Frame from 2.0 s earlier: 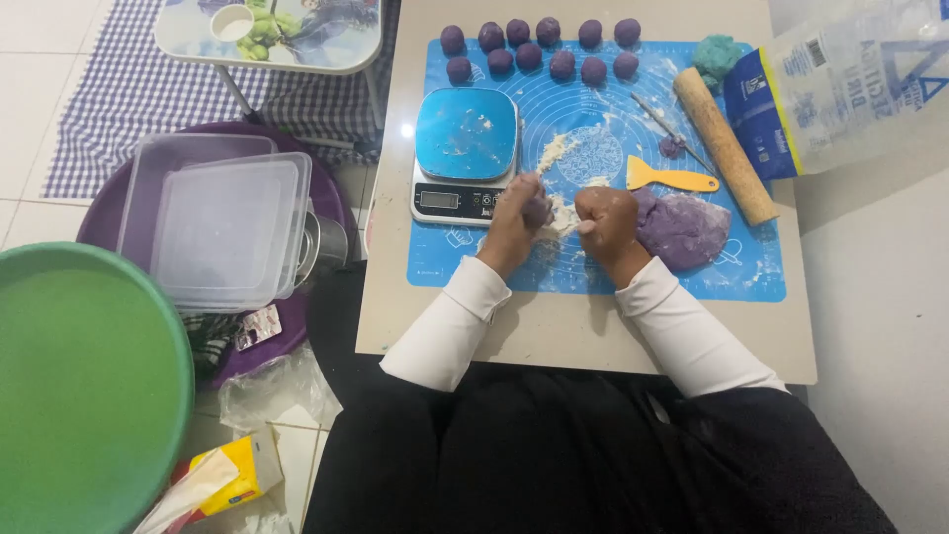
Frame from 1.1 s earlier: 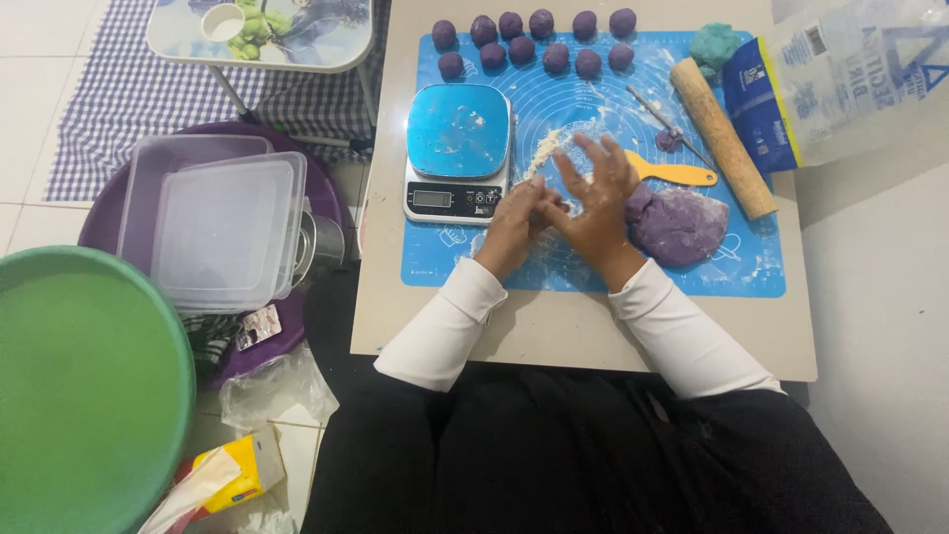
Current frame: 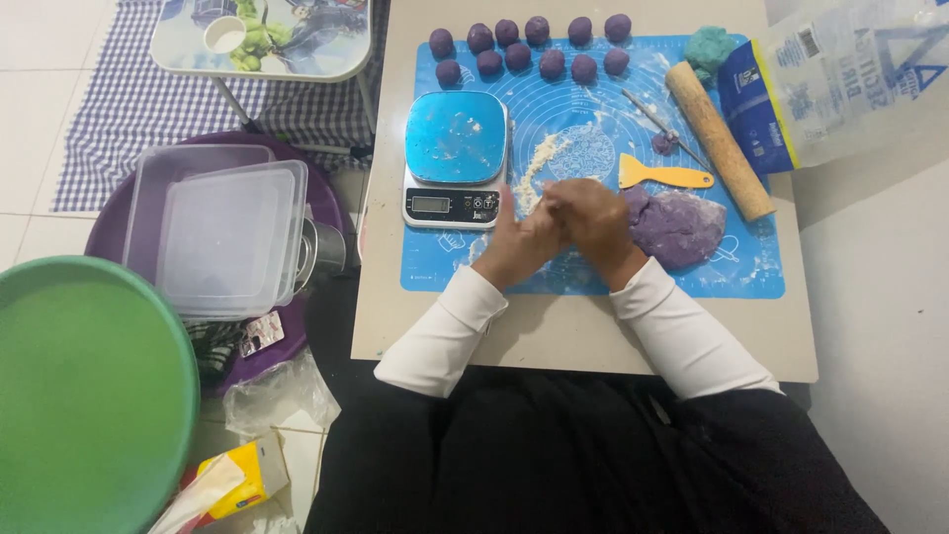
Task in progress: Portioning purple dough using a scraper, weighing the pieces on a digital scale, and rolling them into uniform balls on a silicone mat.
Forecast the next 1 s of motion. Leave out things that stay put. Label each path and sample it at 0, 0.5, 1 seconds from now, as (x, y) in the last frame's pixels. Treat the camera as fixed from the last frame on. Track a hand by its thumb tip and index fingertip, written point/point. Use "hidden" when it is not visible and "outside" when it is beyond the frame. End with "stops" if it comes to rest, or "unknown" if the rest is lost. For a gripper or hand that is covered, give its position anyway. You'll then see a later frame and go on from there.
left hand: (517, 193)/(558, 182) (559, 200)/(556, 236) (546, 192)/(557, 157)
right hand: (549, 197)/(546, 187) (578, 192)/(571, 198) (547, 198)/(589, 172)

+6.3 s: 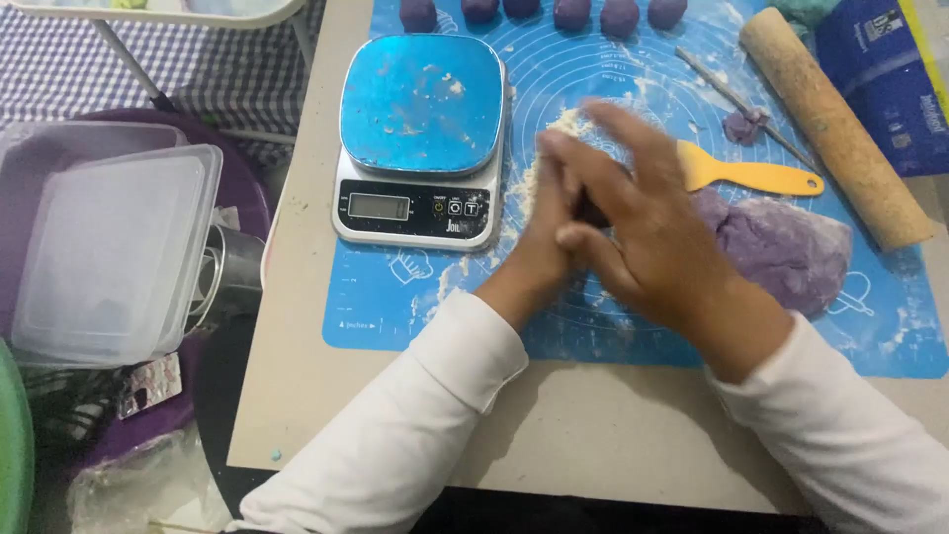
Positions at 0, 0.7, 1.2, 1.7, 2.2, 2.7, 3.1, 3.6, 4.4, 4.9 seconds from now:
small purple dough piece: hidden (590, 197) (595, 196) (559, 191) (600, 175) (579, 177) (608, 164) (573, 183) (601, 184) (588, 172)
left hand: (546, 141)/(611, 182) (540, 140)/(567, 143) (585, 168)/(583, 139) (554, 172)/(580, 145) (607, 186)/(593, 137) (579, 166)/(581, 171) (635, 199)/(578, 151) (568, 154)/(591, 176) (610, 191)/(616, 179) (595, 185)/(607, 166)
right hand: (569, 224)/(567, 142) (590, 176)/(593, 175) (608, 165)/(595, 166) (554, 216)/(563, 161) (603, 179)/(595, 154) (592, 174)/(589, 167) (622, 158)/(624, 159) (573, 200)/(579, 172) (631, 150)/(591, 148) (602, 164)/(583, 144)

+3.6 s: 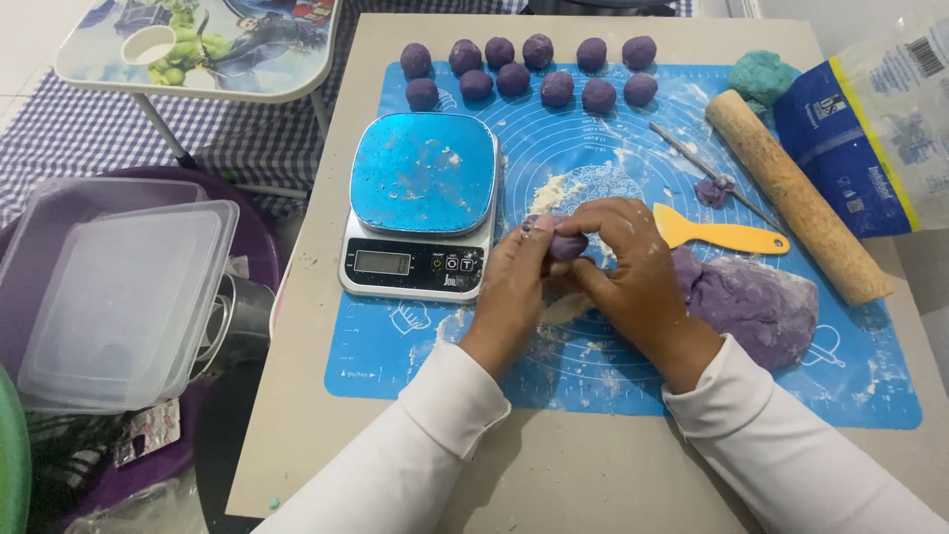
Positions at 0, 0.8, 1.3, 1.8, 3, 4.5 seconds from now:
small purple dough piece: (558, 239) (581, 241) (569, 231) (549, 237) (570, 244) (542, 236)
left hand: (551, 215)/(573, 234) (588, 248)/(595, 236) (573, 244)/(585, 226) (530, 233)/(558, 201) (554, 253)/(591, 228) (540, 234)/(548, 199)
right hand: (559, 254)/(562, 229) (606, 212)/(572, 208) (582, 223)/(565, 206) (559, 255)/(564, 194) (568, 244)/(549, 207) (554, 254)/(548, 199)

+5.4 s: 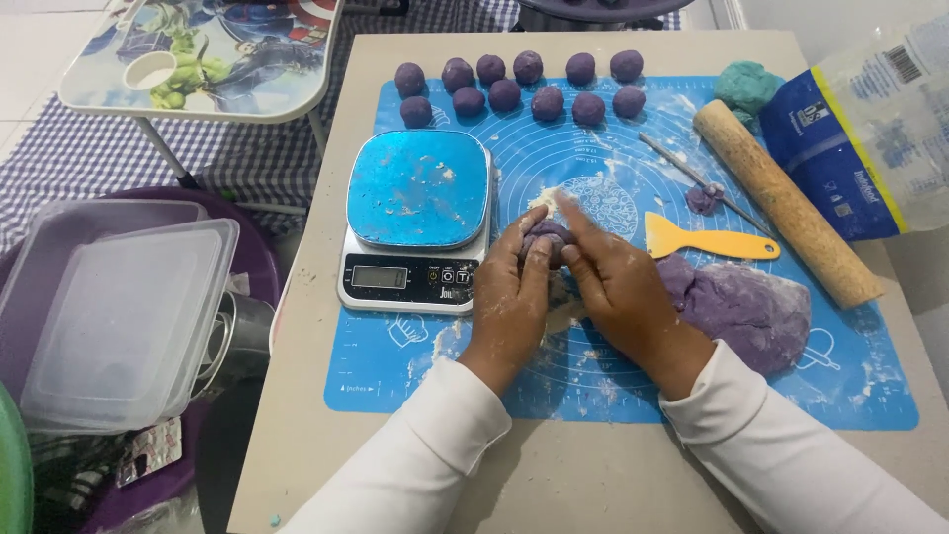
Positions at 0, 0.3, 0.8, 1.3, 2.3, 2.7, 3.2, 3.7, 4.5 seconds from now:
small purple dough piece: (547, 242) (552, 259) (591, 311) (568, 298) (533, 300) (529, 296) (532, 295) (530, 296) (530, 306)
left hand: (539, 244)/(546, 208) (545, 256)/(557, 222) (589, 327)/(598, 279) (564, 306)/(574, 253) (552, 295)/(537, 248) (535, 291)/(541, 254) (531, 291)/(542, 254) (534, 294)/(543, 258) (537, 298)/(545, 263)
right hand: (568, 246)/(552, 204) (565, 271)/(572, 237) (665, 339)/(670, 302) (584, 295)/(578, 272) (595, 286)/(577, 280) (588, 291)/(574, 286) (590, 293)/(574, 290) (588, 298)/(570, 296) (582, 303)/(574, 300)

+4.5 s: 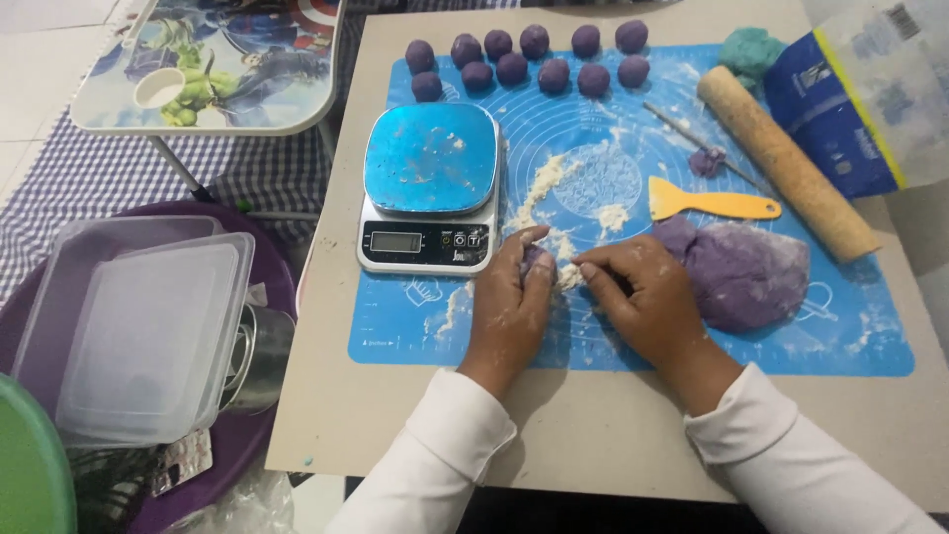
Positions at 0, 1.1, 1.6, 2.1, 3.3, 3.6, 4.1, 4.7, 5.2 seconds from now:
small purple dough piece: (534, 263) (541, 269) (545, 273) (547, 278) (531, 263) (545, 279) (574, 255) (546, 239) (564, 249)
left hand: (540, 253)/(548, 223) (548, 261)/(562, 240) (553, 266)/(563, 246) (558, 271)/(570, 253) (558, 268)/(549, 245) (542, 241)/(565, 260) (551, 228)/(559, 193) (560, 237)/(567, 212) (553, 260)/(577, 234)
right hand: (584, 262)/(576, 260) (587, 253)/(580, 251) (583, 257)/(575, 257) (586, 262)/(580, 260) (584, 252)/(577, 247) (550, 303)/(552, 236) (558, 261)/(557, 227) (565, 249)/(549, 210) (561, 253)/(555, 221)

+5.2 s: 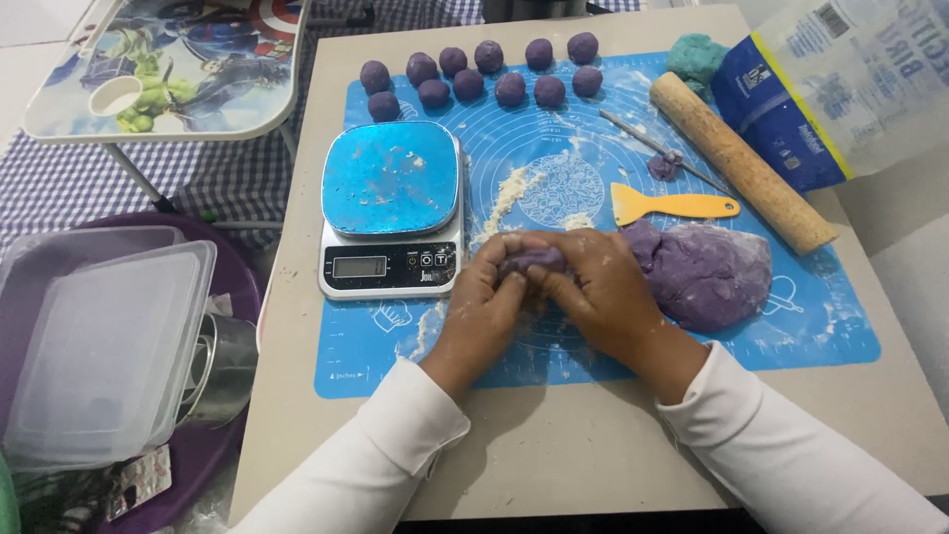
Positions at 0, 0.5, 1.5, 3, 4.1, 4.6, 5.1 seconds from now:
small purple dough piece: (532, 263) (527, 260) (527, 263) (547, 263) hidden hidden (513, 272)
left hand: (522, 275)/(544, 247) (515, 261)/(526, 227) (510, 262)/(533, 230) (545, 280)/(554, 229) (421, 216)/(509, 190) (451, 232)/(499, 189) (474, 217)/(539, 208)
right hand: (529, 268)/(522, 235) (519, 293)/(531, 210) (527, 292)/(532, 225) (545, 276)/(544, 284) (488, 297)/(468, 194) (476, 290)/(453, 192) (488, 277)/(459, 188)

